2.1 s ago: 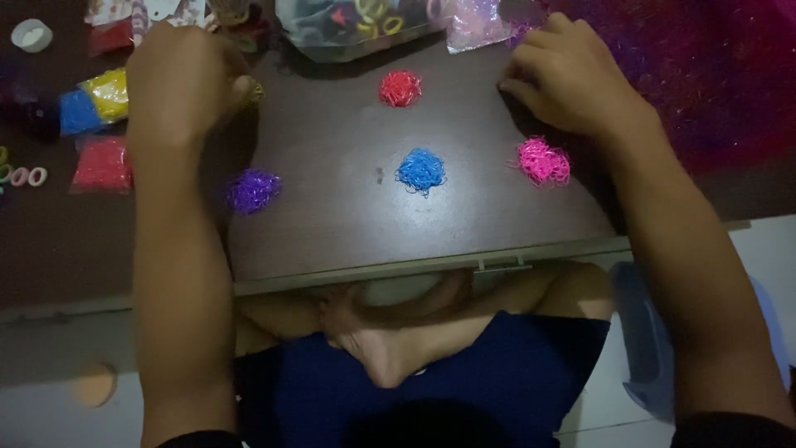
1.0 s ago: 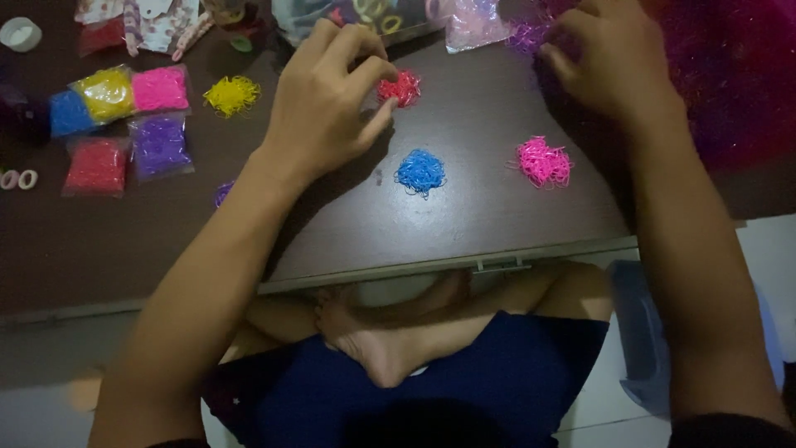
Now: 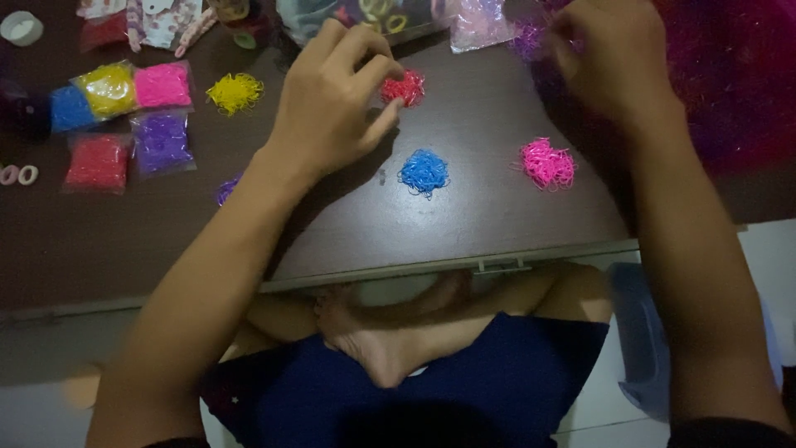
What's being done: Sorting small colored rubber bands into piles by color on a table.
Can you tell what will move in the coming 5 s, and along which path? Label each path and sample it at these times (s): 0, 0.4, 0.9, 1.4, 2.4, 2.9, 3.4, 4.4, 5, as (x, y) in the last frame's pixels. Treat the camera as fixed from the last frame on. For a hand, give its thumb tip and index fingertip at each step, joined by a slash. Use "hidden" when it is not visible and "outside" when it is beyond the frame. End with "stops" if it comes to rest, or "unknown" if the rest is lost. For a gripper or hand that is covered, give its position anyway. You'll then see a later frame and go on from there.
left hand: (394, 87)/(395, 71) (433, 123)/(447, 102) (426, 122)/(441, 98) (427, 123)/(441, 100) (396, 88)/(400, 70) (396, 88)/(397, 73) (405, 87)/(404, 74) (400, 89)/(402, 73) (398, 94)/(402, 75)
right hand: (553, 40)/(554, 34) (458, 91)/(466, 95) (545, 42)/(544, 42) (533, 54)/(537, 50) (506, 40)/(508, 38) (578, 18)/(568, 10) (545, 43)/(544, 33) (575, 43)/(571, 38) (571, 74)/(561, 61)

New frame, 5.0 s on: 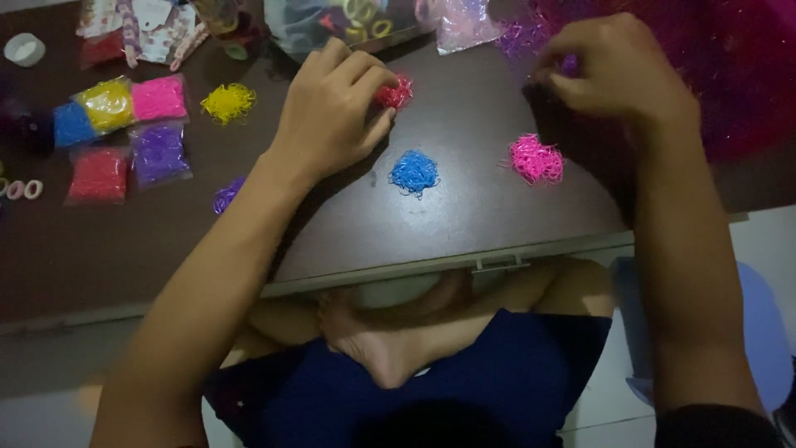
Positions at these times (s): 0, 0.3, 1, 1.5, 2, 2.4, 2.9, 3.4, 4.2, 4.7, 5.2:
small blue rubber band: hidden hidden hidden hidden hidden hidden hidden hidden hidden (421, 126) (413, 159)
left hand: (385, 98)/(388, 80) (386, 98)/(388, 82) (393, 103)/(395, 87) (395, 102)/(396, 89) (392, 103)/(394, 89) (392, 102)/(394, 89) (390, 102)/(394, 86) (390, 103)/(393, 86) (404, 117)/(403, 95) (414, 125)/(412, 125) (402, 157)/(407, 153)
right hand: (554, 73)/(544, 61) (564, 44)/(555, 33) (565, 34)/(553, 31) (542, 32)/(536, 18) (548, 23)/(540, 9) (540, 23)/(538, 15) (533, 35)/(536, 24) (538, 31)/(534, 18) (463, 79)/(468, 73) (460, 69)/(462, 75) (532, 60)/(521, 44)

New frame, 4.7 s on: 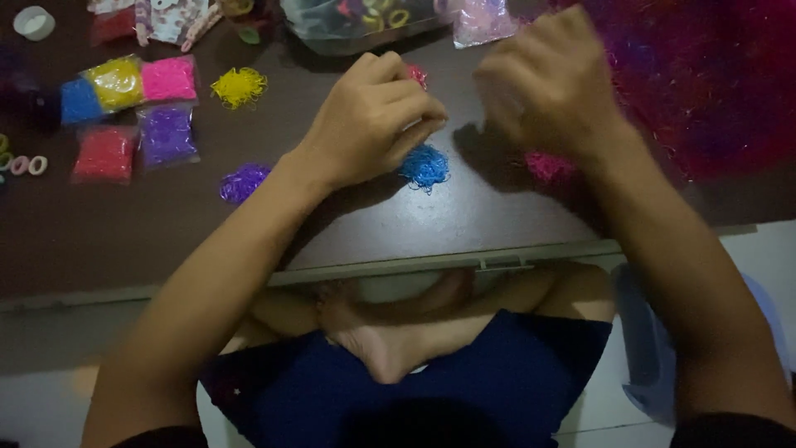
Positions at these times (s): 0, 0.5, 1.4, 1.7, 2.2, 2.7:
small blue rubber band: (444, 121) (433, 154) hidden hidden hidden hidden
small purple rubber band: hidden hidden hidden (448, 118) (344, 93) (252, 179)
left hand: (437, 119)/(435, 119) (422, 151)/(427, 148) (432, 122)/(429, 110) (443, 125)/(435, 113) (330, 94)/(326, 91) (236, 178)/(235, 171)
right hand: (485, 65)/(487, 72) (556, 60)/(546, 43) (501, 63)/(504, 65) (450, 106)/(456, 115) (500, 58)/(503, 56) (517, 40)/(522, 30)

